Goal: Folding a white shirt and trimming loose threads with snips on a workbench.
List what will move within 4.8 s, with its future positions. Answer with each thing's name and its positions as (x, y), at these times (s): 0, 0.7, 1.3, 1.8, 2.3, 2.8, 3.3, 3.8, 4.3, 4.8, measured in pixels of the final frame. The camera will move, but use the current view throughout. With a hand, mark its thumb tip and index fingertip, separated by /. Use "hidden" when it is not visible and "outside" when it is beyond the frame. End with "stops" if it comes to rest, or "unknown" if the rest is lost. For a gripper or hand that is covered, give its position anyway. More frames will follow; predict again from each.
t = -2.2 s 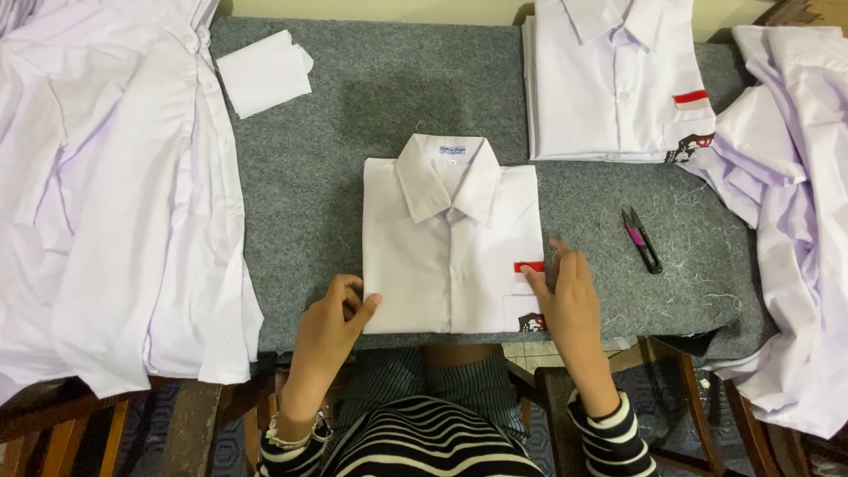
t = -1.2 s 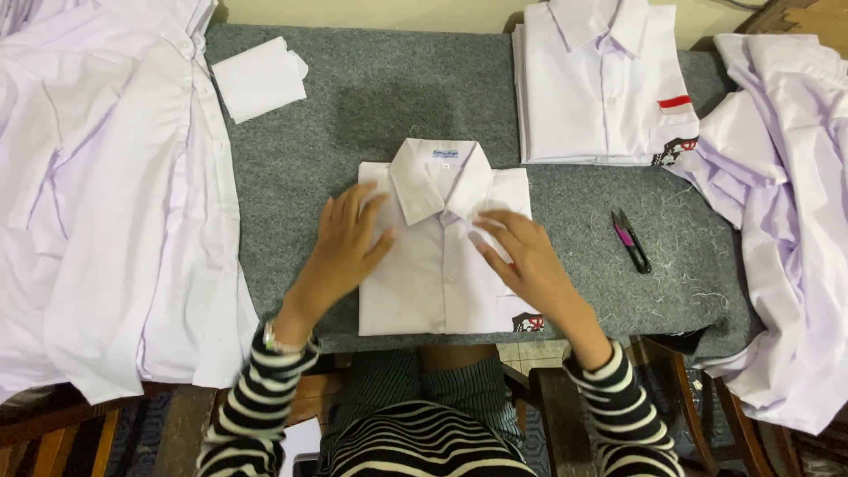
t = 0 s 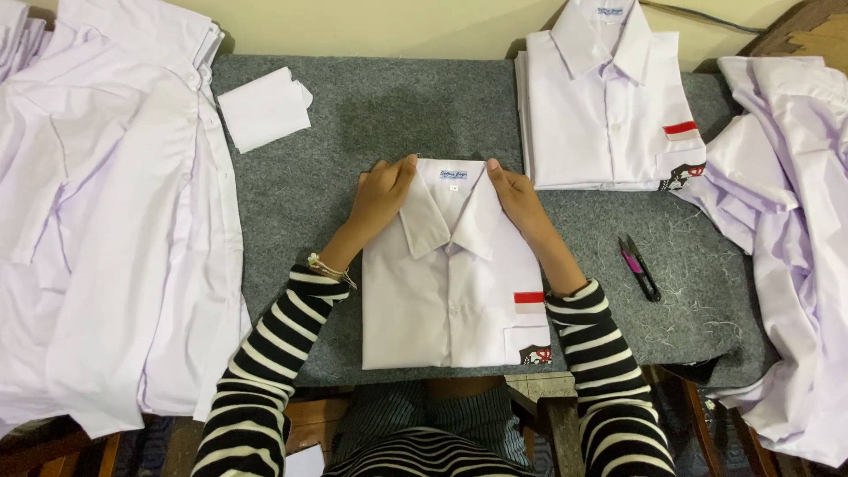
left hand: (412, 158)/(416, 181) (412, 161)/(414, 181) (413, 163)/(413, 173) (413, 164)/(412, 182) (380, 182)/(377, 191) (382, 193)/(381, 192) (392, 190)/(388, 193) (390, 186)/(385, 196) (440, 195)/(443, 164) (456, 217)/(460, 185)
right hand: (488, 157)/(484, 196) (494, 163)/(487, 191) (495, 160)/(488, 183) (491, 157)/(486, 172) (500, 188)/(499, 184) (510, 201)/(507, 192) (509, 204)/(507, 198) (510, 204)/(505, 194) (471, 218)/(476, 186) (435, 297)/(459, 241)

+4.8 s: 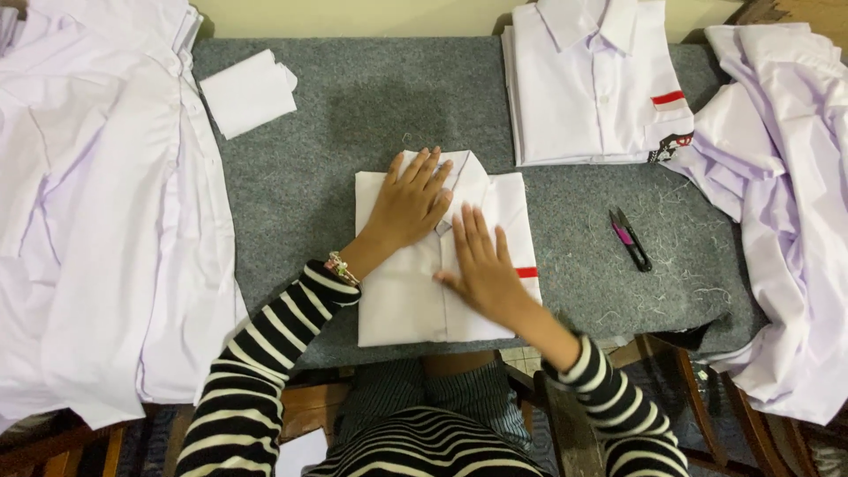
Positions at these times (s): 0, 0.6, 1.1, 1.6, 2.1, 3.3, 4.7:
left hand: (449, 196)/(452, 163) (449, 195)/(452, 163) (446, 279)/(439, 230) (446, 301)/(442, 252) (455, 344)/(445, 270) (371, 222)/(366, 240) (362, 206)/(368, 214)
right hand: (431, 276)/(453, 219) (432, 370)/(442, 265) (463, 282)/(473, 241) (458, 303)/(469, 254) (456, 342)/(464, 272) (507, 223)/(521, 231) (510, 222)/(510, 209)

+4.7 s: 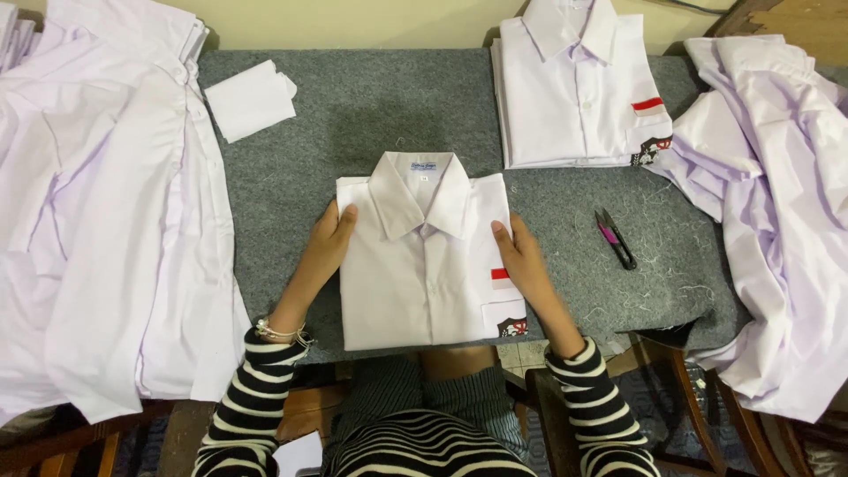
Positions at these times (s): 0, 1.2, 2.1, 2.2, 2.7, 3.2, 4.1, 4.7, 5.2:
folded white shirt: (427, 257) (575, 65) (571, 71) (573, 74) (569, 85) (570, 88) (581, 79) stops
left hand: (353, 206)/(360, 214) (508, 15)/(502, 27) (572, 24)/outside (582, 25)/outside (577, 38)/(575, 10) (576, 38)/(575, 13) (394, 240)/(391, 204) (343, 248)/(351, 230) (130, 249)/(68, 242)
right hand: (495, 222)/(496, 210) (657, 30)/(654, 24) (635, 35)/outside (625, 42)/outside (633, 16)/(615, 7) (604, 21)/(608, 7) (437, 233)/(431, 206) (396, 233)/(393, 207) (210, 232)/(199, 226)

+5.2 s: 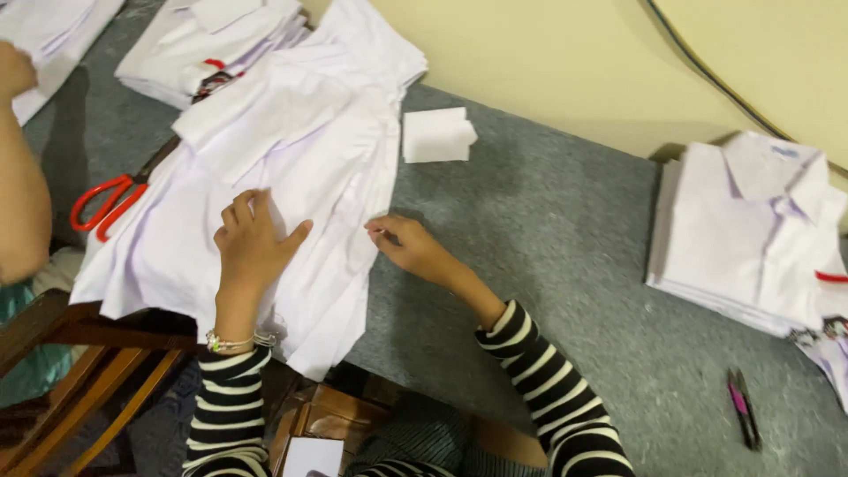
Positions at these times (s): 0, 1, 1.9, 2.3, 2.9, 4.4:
unfolded white shirt: (278, 192) (359, 237) (576, 324) (581, 341) (522, 354) (532, 324)
left hand: (309, 224)/(267, 198) (433, 300)/(429, 272) (442, 385)/(487, 328) (489, 405)/(515, 381) (483, 419)/(484, 440) (368, 216)/(375, 219)
right hand: (372, 235)/(364, 226) (377, 195)/(388, 195) (647, 258)/(676, 229) (579, 265)/(636, 234) (573, 301)/(557, 294) (826, 393)/(829, 391)

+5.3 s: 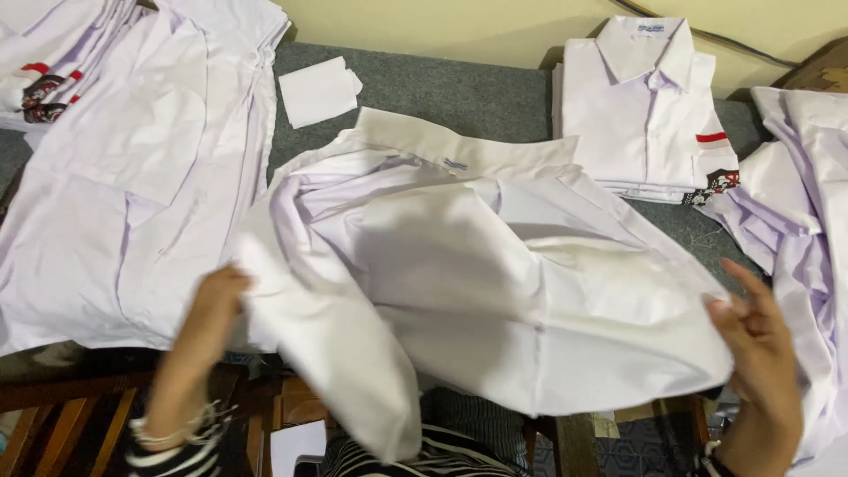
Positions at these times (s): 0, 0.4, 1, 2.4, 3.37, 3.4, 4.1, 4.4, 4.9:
unfolded white shirt: (470, 272) (461, 293) (472, 288) (457, 281) stops
left hand: (246, 278)/(265, 286) (206, 277)/(225, 287) (325, 193)/(314, 180) (449, 155)/(467, 161) (469, 178)/(472, 181) (468, 176)/(471, 180) (461, 166)/(465, 174) stops
right hand: (714, 306)/(727, 266) (722, 307)/(718, 296) (519, 279)/(510, 242) (496, 167)/(509, 160) (492, 185)/(492, 177) (493, 184)/(493, 176) (489, 189)/(490, 182) (485, 180)/(487, 154) (487, 188)/(482, 171)

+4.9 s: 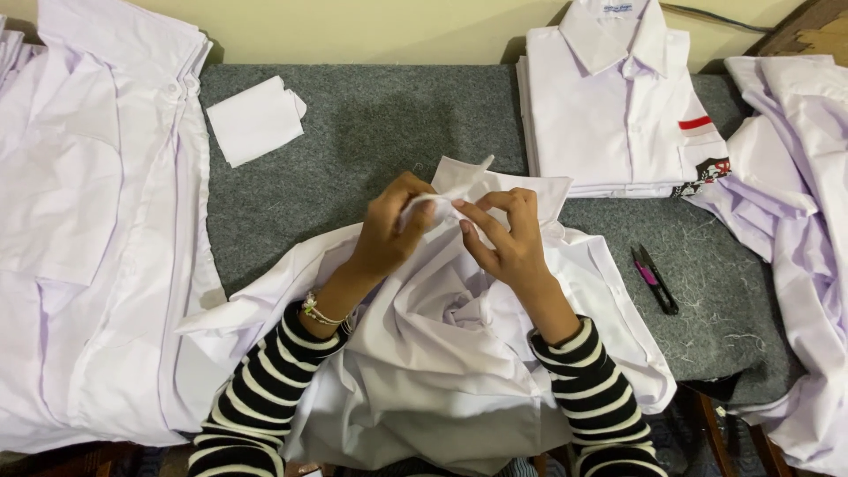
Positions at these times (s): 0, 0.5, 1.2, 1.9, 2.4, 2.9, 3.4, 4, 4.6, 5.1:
unfolded white shirt: (444, 326) (475, 331) (488, 344) (451, 326) (448, 317) (445, 307) stops
black and pink thread snips: (653, 278) (653, 278) (655, 263) (488, 150) (511, 140) (514, 179) (494, 230) (492, 237) (471, 241) (473, 239)
left hand: (429, 202)/(434, 204) (497, 267)/(502, 253) (546, 227)/(546, 226) (462, 142)/(466, 132) (454, 189)/(455, 163) (433, 194)/(429, 202) (435, 203)/(438, 191) (430, 209)/(437, 202) (418, 197)/(433, 203) (432, 210)/(449, 198)
right hand: (464, 219)/(455, 201) (586, 254)/(587, 258) (644, 273)/(654, 264) (457, 156)/(471, 124) (487, 136)/(495, 133) (529, 183)/(525, 151) (454, 214)/(468, 177) (459, 203)/(456, 203) stops

